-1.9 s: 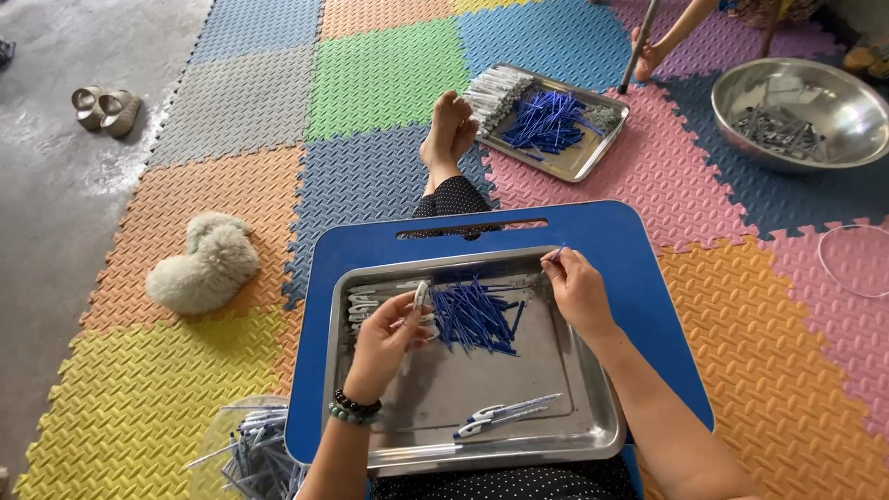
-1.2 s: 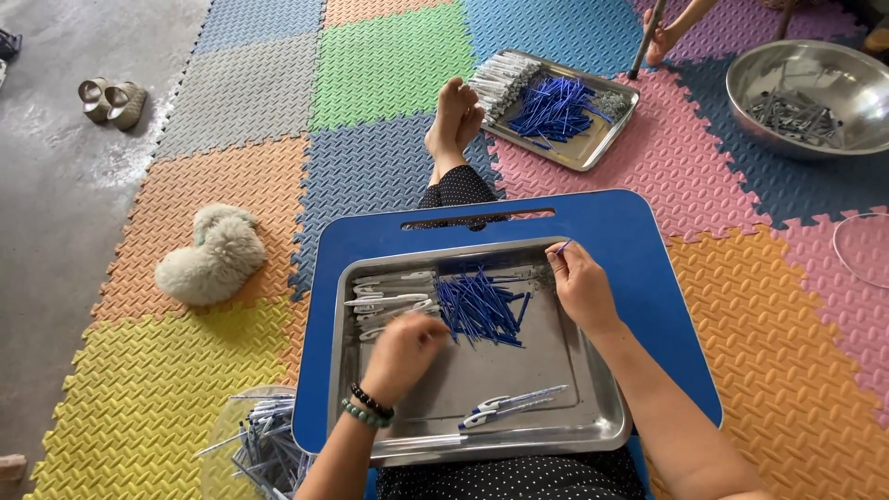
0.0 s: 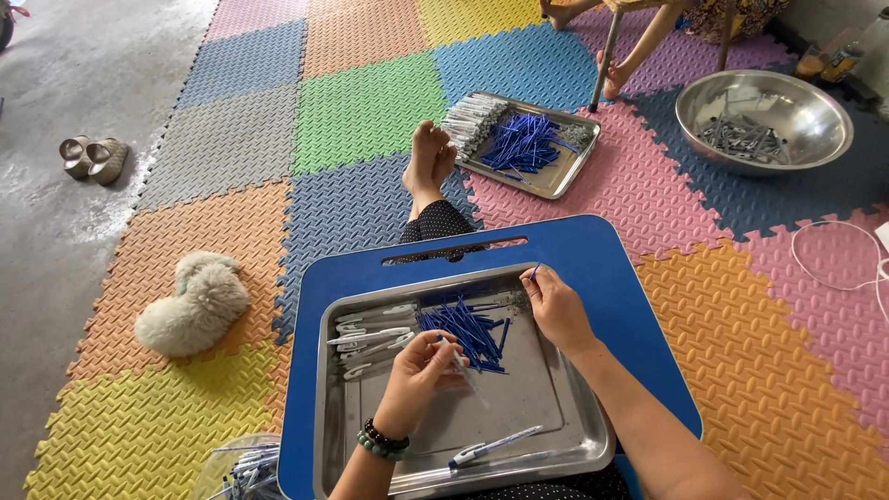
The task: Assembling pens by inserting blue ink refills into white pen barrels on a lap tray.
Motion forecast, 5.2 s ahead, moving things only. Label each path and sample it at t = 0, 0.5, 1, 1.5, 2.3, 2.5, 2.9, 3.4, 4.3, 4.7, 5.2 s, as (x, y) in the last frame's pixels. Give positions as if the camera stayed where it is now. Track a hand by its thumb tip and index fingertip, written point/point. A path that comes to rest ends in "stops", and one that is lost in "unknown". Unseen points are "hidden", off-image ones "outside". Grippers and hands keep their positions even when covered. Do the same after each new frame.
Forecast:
thin blue refill rod: (533, 272) (541, 268) (478, 314) (473, 335) (471, 337) (465, 314) (456, 333) (467, 336) (458, 322) (475, 319) (517, 277)
white and clear pen barrel: (460, 367) (451, 378) (434, 362) (442, 361) (442, 361) (439, 359) (448, 368) (464, 384) (457, 383) (442, 395) (398, 335)
left hand: (450, 350)/(455, 341) (431, 347)/(441, 331) (427, 351)/(415, 322) (442, 361)/(428, 327) (444, 359)/(427, 329) (440, 358)/(424, 326) (451, 366)/(438, 331) (465, 387)/(465, 353) (458, 383)/(452, 338) (442, 372)/(454, 351) (403, 339)/(401, 320)
right hand: (527, 283)/(528, 281) (530, 283)/(531, 283) (451, 334)/(455, 328) (442, 348)/(445, 342) (442, 344)/(442, 327) (465, 344)/(460, 306) (452, 331)/(450, 331) (465, 314)/(462, 329) (456, 335)/(455, 342) (477, 312)/(470, 319) (507, 279)/(509, 276)

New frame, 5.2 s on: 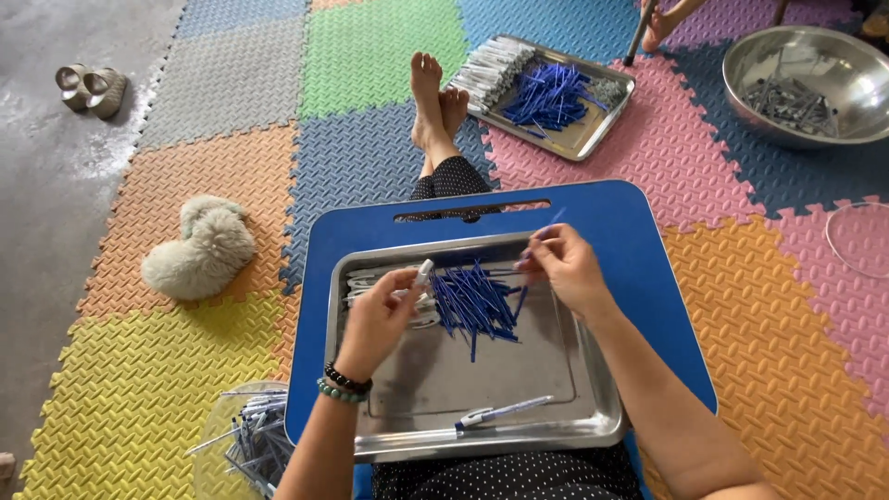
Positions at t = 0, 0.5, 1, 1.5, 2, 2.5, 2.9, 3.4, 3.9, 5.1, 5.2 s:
thin blue refill rod: (543, 236) (569, 237) (579, 234) (577, 239) (567, 237) (568, 238) (565, 237) (582, 229) (505, 278) (496, 272) (483, 272)
white and clear pen barrel: (503, 411) (503, 411) (511, 411) (505, 408) (479, 350) (484, 368) (487, 368) (480, 351) (464, 320) stops
left hand: (418, 293)/(417, 273) (402, 289)/(410, 275) (478, 425)/(485, 415) (473, 415)/(479, 408) (468, 338)/(470, 334) (464, 332)/(475, 343) (477, 338)/(480, 334) (477, 337)/(482, 325) (464, 318)/(458, 293) stops
right hand: (532, 238)/(534, 235) (563, 239)/(560, 241) (568, 241)/(569, 237) (569, 241)/(566, 241) (561, 245)/(561, 246) (561, 245)/(563, 247) (560, 248)/(561, 248) (566, 248)/(569, 237) (468, 292)/(475, 285) (482, 301)/(485, 251) (488, 308)/(482, 264)

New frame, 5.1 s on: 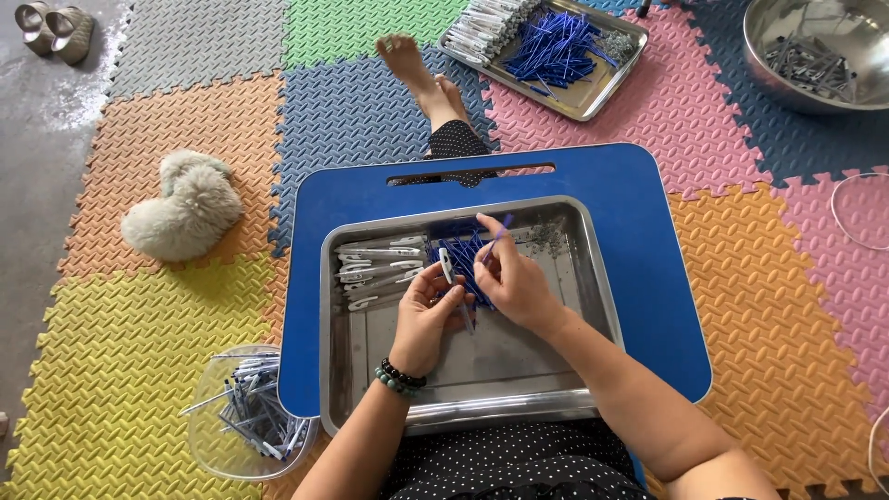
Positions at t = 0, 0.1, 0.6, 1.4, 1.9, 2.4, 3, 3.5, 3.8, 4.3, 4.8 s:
thin blue refill rod: (495, 240) (480, 240) (481, 262) (495, 255) (477, 266) (478, 300) (481, 261) (482, 293) (527, 270) (610, 227) (556, 252)
white and clear pen barrel: (456, 286) (456, 287) (476, 306) (481, 318) (477, 310) (443, 309) (409, 308) (403, 335) (398, 351) (402, 328) (402, 328)
left hand: (456, 287)/(446, 262) (458, 288)/(448, 263) (478, 310)/(477, 281) (480, 316)/(474, 296) (474, 308)/(468, 286) (443, 293)/(453, 288) (407, 286)/(411, 262) (399, 304)/(403, 302) (407, 344)/(403, 325) (249, 287)/(246, 290) (282, 360)/(275, 319)
right hand: (479, 270)/(483, 218) (485, 278)/(479, 231) (478, 250)/(484, 258) (502, 224)/(498, 227) (466, 256)/(466, 264) (470, 260)/(465, 276) (483, 258)/(479, 255) (476, 293)/(475, 296) (481, 318)/(476, 313) (605, 236)/(606, 226) (548, 257)/(546, 243)

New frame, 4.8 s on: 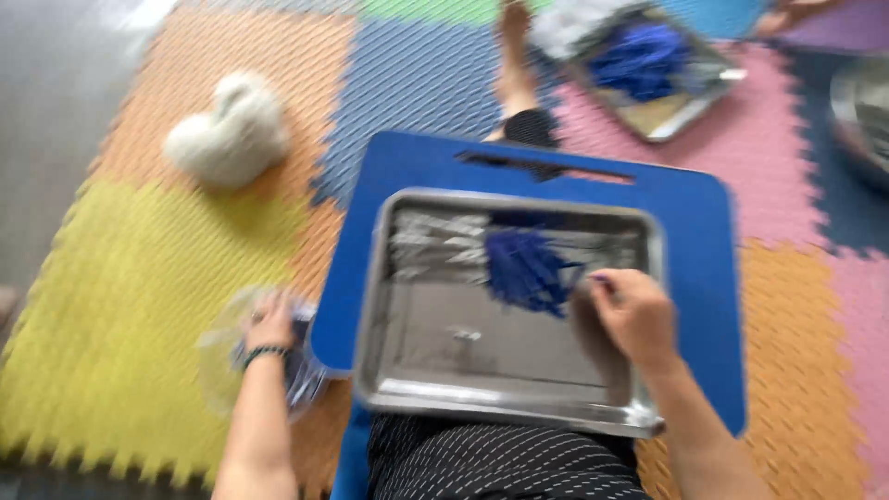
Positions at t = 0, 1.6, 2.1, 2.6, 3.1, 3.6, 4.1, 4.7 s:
thin blue refill rod: (604, 283) (593, 300) (598, 291) (598, 295) (584, 293) (565, 291) (547, 289) (551, 266)
bunch of white and blue pens: (275, 331) (189, 374) (497, 375) (558, 381) (551, 402) stops
white and clear pen barrel: hidden hidden hidden hidden hidden (488, 345) (490, 292) (490, 299)
left hand: (290, 328)/(292, 286) (162, 344)/(173, 345) (434, 359)/(448, 359) (507, 389)/(509, 340) (426, 328)/(429, 322) (478, 352)/(482, 338) (485, 276)/(493, 264) (493, 299)/(492, 263)
right hand: (595, 286)/(596, 272) (588, 301)/(587, 294) (591, 296)/(592, 286) (593, 301)/(593, 294) (537, 345)/(534, 337) (552, 363)/(555, 353) (547, 296)/(534, 297) (536, 273)/(537, 265)

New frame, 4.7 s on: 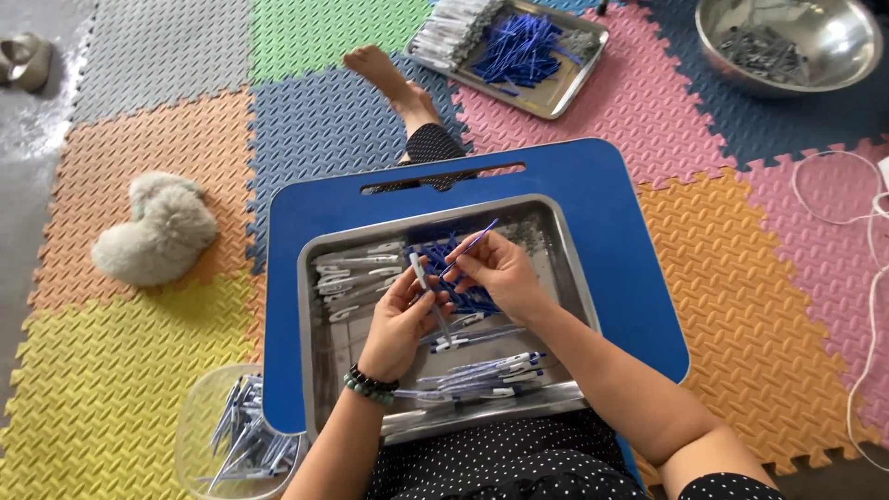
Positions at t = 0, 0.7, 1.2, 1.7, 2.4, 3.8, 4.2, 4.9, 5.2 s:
thin blue refill rod: (471, 246) (471, 265) (476, 269) (465, 289) (461, 265) (447, 286) (456, 267) (542, 209) (546, 207)
white and clear pen barrel: (429, 293) (440, 295) (441, 297) (441, 295) (453, 311) (419, 318) (414, 322) (373, 286) (379, 294)
left hand: (430, 293)/(423, 259) (440, 296)/(438, 263) (442, 296)/(438, 263) (442, 296)/(436, 264) (455, 317)/(458, 293) (422, 291)/(435, 286) (419, 293)/(432, 287) (375, 291)/(377, 278) (391, 305)/(392, 286)
right hand: (459, 257)/(458, 248) (443, 287)/(448, 280) (443, 286)/(448, 279) (442, 288)/(437, 272) (456, 263)/(461, 278) (452, 273)/(444, 281) (459, 261)/(445, 265) (529, 214)/(531, 216) (533, 211)/(532, 213)

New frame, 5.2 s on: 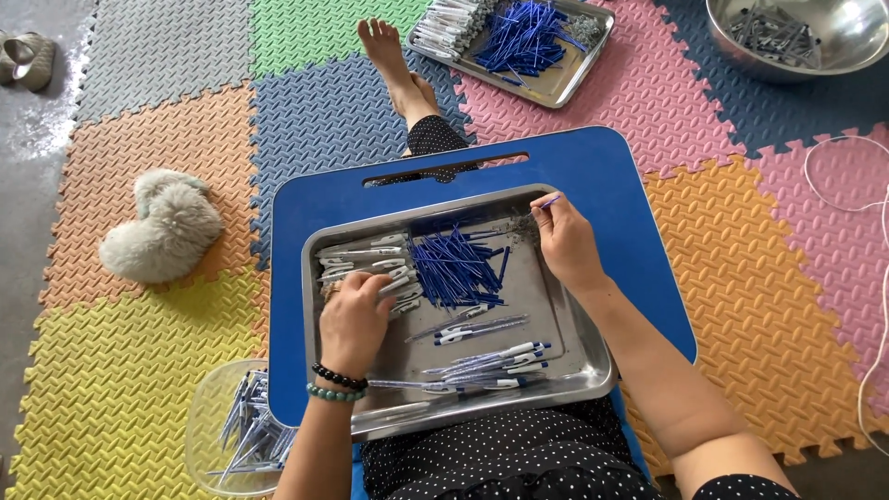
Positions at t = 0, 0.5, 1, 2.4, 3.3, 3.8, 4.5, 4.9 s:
thin blue refill rod: (547, 203) (552, 203) (549, 202) (477, 278) (461, 268) (469, 271) (463, 260) (466, 259)
white and clear pen barrel: (450, 322) (465, 330) (465, 312) (447, 295) (456, 312) (460, 322) (450, 333) (454, 340)
left hand: (393, 303)/(393, 283) (461, 338)/(457, 328) (469, 323)/(474, 297) (450, 294)/(436, 264) (456, 311)/(450, 280) (465, 322)/(465, 292) (455, 325)/(453, 276) (454, 315)/(460, 287)
right hand: (535, 208)/(534, 209) (540, 209)/(537, 209) (538, 210)/(533, 207) (448, 290)/(453, 282) (458, 266)/(459, 275) (468, 260)/(468, 269) (477, 244)/(475, 252) (464, 263)/(461, 275)

